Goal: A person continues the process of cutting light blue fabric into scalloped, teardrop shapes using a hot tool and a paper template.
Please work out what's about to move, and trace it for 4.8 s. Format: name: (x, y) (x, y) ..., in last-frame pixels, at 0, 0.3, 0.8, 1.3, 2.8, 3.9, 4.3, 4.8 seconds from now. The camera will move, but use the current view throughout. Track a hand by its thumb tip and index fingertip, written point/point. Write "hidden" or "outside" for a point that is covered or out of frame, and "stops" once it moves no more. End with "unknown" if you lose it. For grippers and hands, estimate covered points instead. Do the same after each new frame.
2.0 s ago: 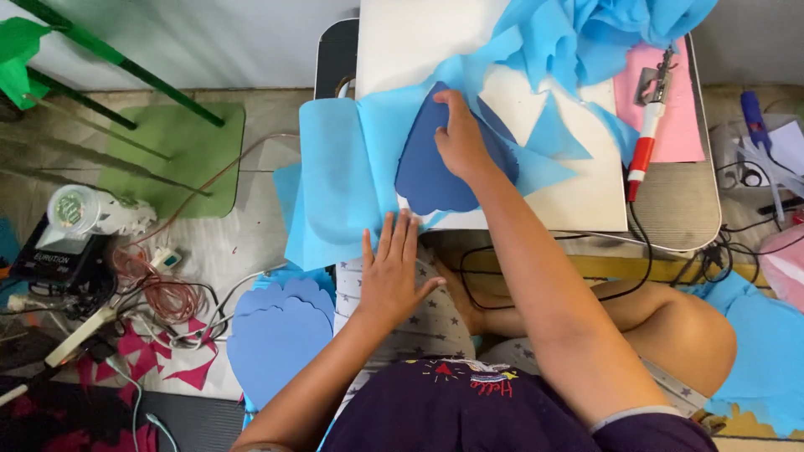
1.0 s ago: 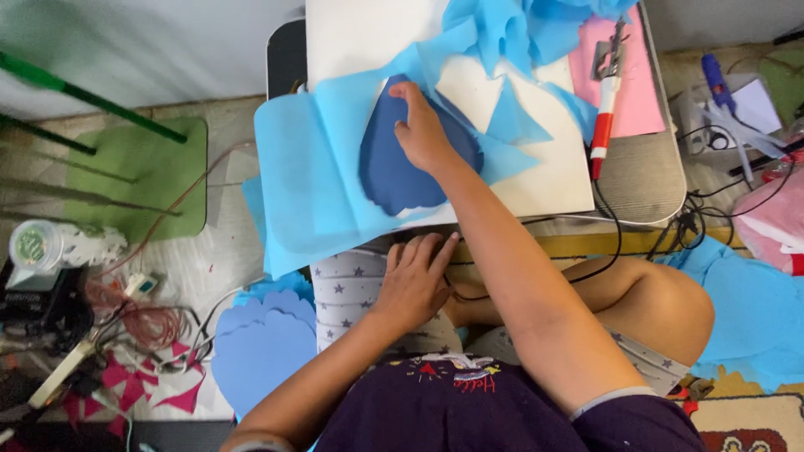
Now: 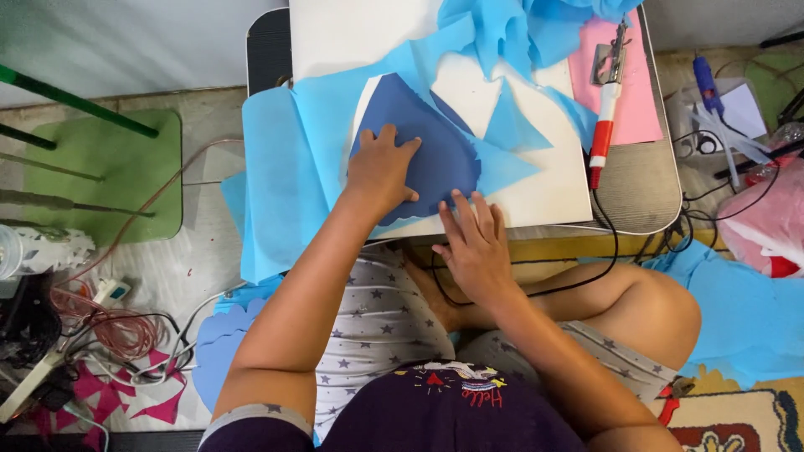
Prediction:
dark blue scalloped paper template: (421, 151) (420, 151) (423, 154) (418, 148) (402, 142) (436, 161) (418, 161) (397, 161)
long light blue fabric sheet: (324, 138) (324, 138) (324, 138) (324, 138) (385, 85) (384, 111) (366, 82) (348, 80)
light blue scalloped fabric cutout: hidden hidden hidden hidden hidden hidden (492, 132) (409, 161)
left hand: (415, 193)/(413, 144) (415, 194)/(414, 143) (417, 194)/(414, 145) (432, 196)/(414, 144) (436, 174)/(406, 132) (392, 211)/(397, 210) (333, 207)/(344, 161) (372, 179)/(373, 201)
right hand: (431, 243)/(440, 203) (447, 235)/(454, 223) (438, 246)/(438, 211) (450, 233)/(441, 208) (485, 151)/(487, 137) (456, 254)/(463, 185) (556, 181)/(586, 173) (432, 202)/(463, 155)

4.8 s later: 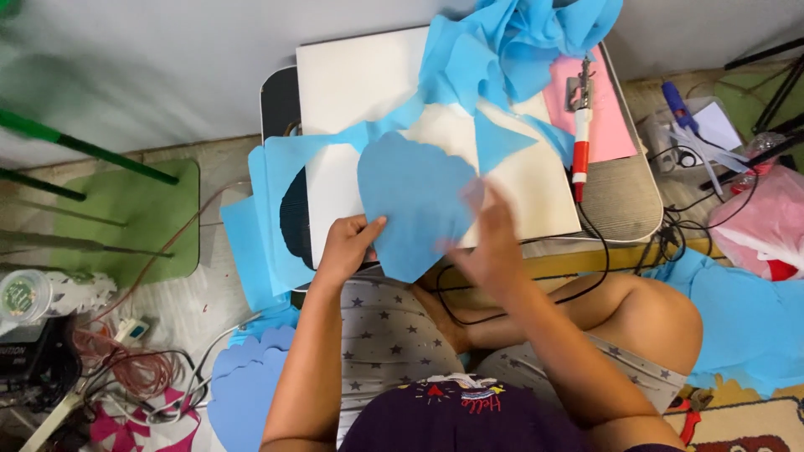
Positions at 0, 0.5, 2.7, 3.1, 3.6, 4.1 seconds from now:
dark blue scalloped paper template: (403, 204) (383, 206) (434, 190) (441, 176) (443, 174) (457, 184)
long light blue fabric sheet: (358, 133) (358, 133) (358, 133) (358, 133) (350, 132) (339, 148)
light blue scalloped fabric cutout: (415, 203) (439, 195) hidden hidden hidden hidden
left hand: (382, 221)/(383, 241) (397, 240)/(394, 230) (391, 215)/(372, 233) (371, 215)/(358, 214) (279, 229)/(264, 221) (314, 200)/(313, 196)
right hand: (438, 239)/(463, 196) (418, 253)/(425, 254) (640, 231)/(629, 199) (414, 251)/(403, 204) (411, 251)/(401, 200) (472, 245)/(454, 225)

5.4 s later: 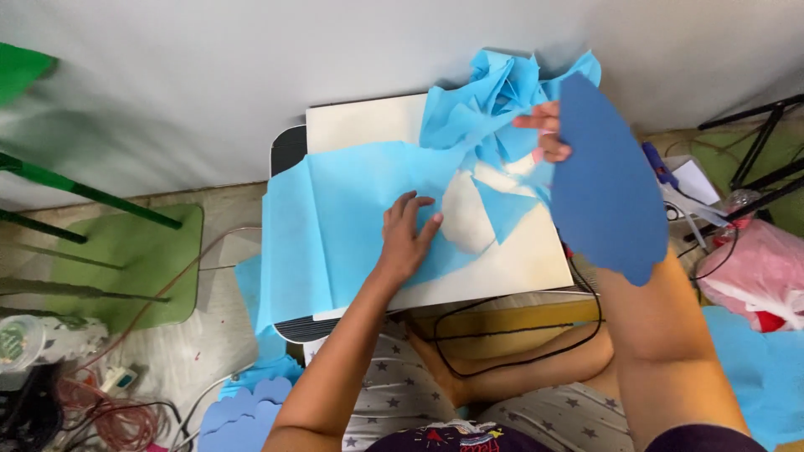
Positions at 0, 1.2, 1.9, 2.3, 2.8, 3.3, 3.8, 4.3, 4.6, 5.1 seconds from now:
dark blue scalloped paper template: (607, 182) (404, 194) (396, 225) (433, 177) (408, 211) (396, 194) (398, 197) (392, 173) stops
long light blue fabric sheet: (377, 201) (338, 205) (341, 202) (394, 238) (369, 277) (372, 264) (368, 271) (365, 269) (362, 272) (373, 247)
left hand: (437, 218)/(429, 204) (391, 250)/(382, 222) (357, 243)/(334, 211) (350, 224)/(356, 208) (357, 250)/(383, 245) (375, 228)/(372, 206) (360, 238)/(365, 214) (362, 236)/(356, 208) (356, 239)/(350, 211) (378, 224)/(359, 189)
right hand: (575, 104)/(535, 107) (443, 167)/(444, 175) (465, 197)/(462, 172) (492, 241)/(497, 207) (503, 237)/(506, 206) (463, 243)/(465, 208) (505, 162)/(506, 130) (486, 183)/(488, 158) (516, 119)/(512, 89) (462, 138)/(461, 106)

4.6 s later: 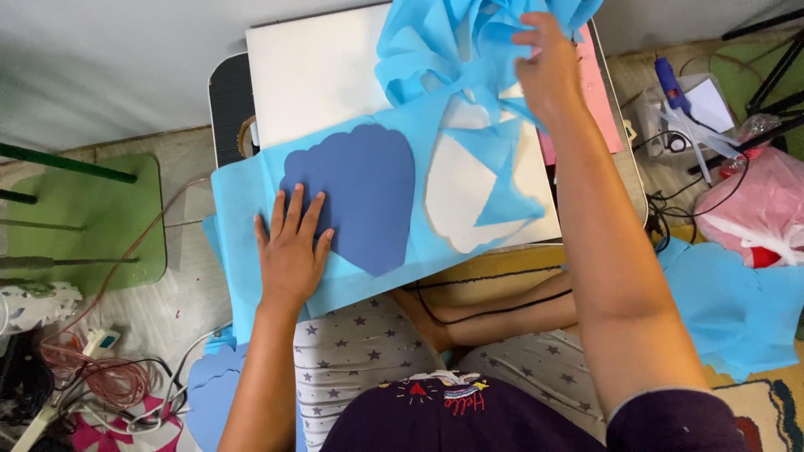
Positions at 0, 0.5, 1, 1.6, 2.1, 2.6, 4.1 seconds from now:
dark blue scalloped paper template: (352, 192) (352, 192) (371, 170) (372, 182) (366, 185) (366, 187) (382, 174)
long light blue fabric sheet: (342, 266) (350, 242) (357, 242) (349, 255) (349, 255) (349, 255) (299, 181)
left hand: (331, 230)/(321, 195) (357, 209)/(330, 166) (356, 201)/(328, 168) (364, 217)/(335, 169) (369, 218)/(332, 165) (362, 211)/(322, 165) (390, 231)/(370, 193)
right hand: (527, 66)/(524, 22) (457, 95)/(456, 53) (391, 251)/(391, 207) (451, 220)/(448, 190) (398, 230)/(394, 208) (415, 240)/(406, 212) (455, 211)/(459, 214)

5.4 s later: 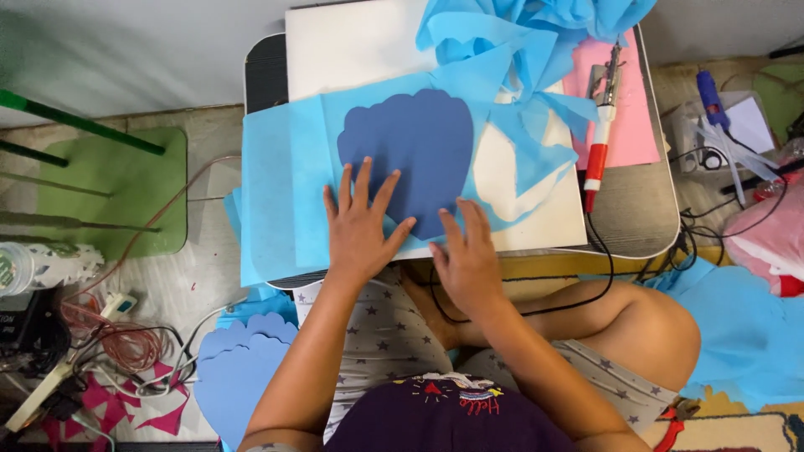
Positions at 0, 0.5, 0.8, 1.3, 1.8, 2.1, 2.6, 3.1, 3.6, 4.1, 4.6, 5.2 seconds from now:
left hand: (415, 218)/(398, 174) (421, 231)/(398, 179) stops
right hand: (430, 239)/(442, 210) (477, 226)/(473, 205) (480, 227)/(473, 214) stops

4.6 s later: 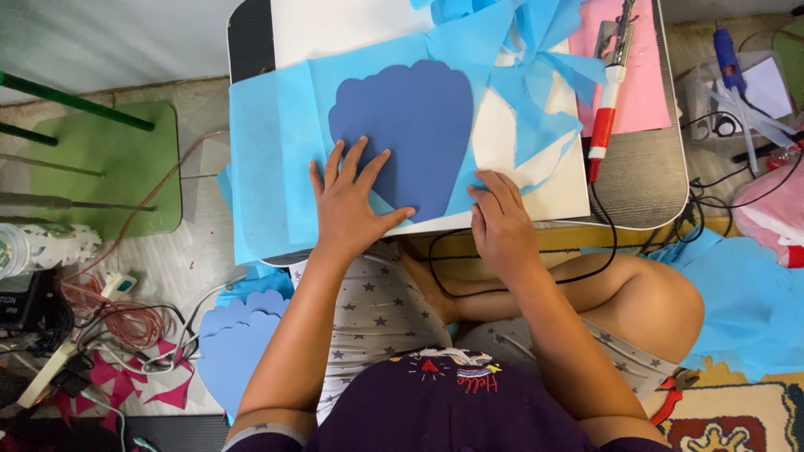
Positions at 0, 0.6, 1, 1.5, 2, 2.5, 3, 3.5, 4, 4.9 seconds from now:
red and white soldering iron: (609, 92) (609, 92) (609, 92) (609, 92) (609, 92) (609, 92) (609, 92) (609, 92) (609, 92) (694, 104)
left hand: (412, 208)/(387, 154) (411, 209)/(388, 153) (414, 208)/(390, 154) (414, 205)/(390, 153) (410, 210)/(405, 148) (412, 210)/(409, 150) (406, 211)/(427, 153) (409, 217)/(447, 139) (410, 217)/(446, 140) (432, 220)/(453, 120)
right hand: (475, 202)/(470, 188) (476, 200)/(471, 187) (477, 200)/(472, 187) (477, 200)/(471, 186) (478, 199)/(473, 184) (477, 200)/(473, 185) (458, 186)/(459, 170) (458, 197)/(464, 184) (443, 189)/(449, 138) (666, 128)/(701, 117)

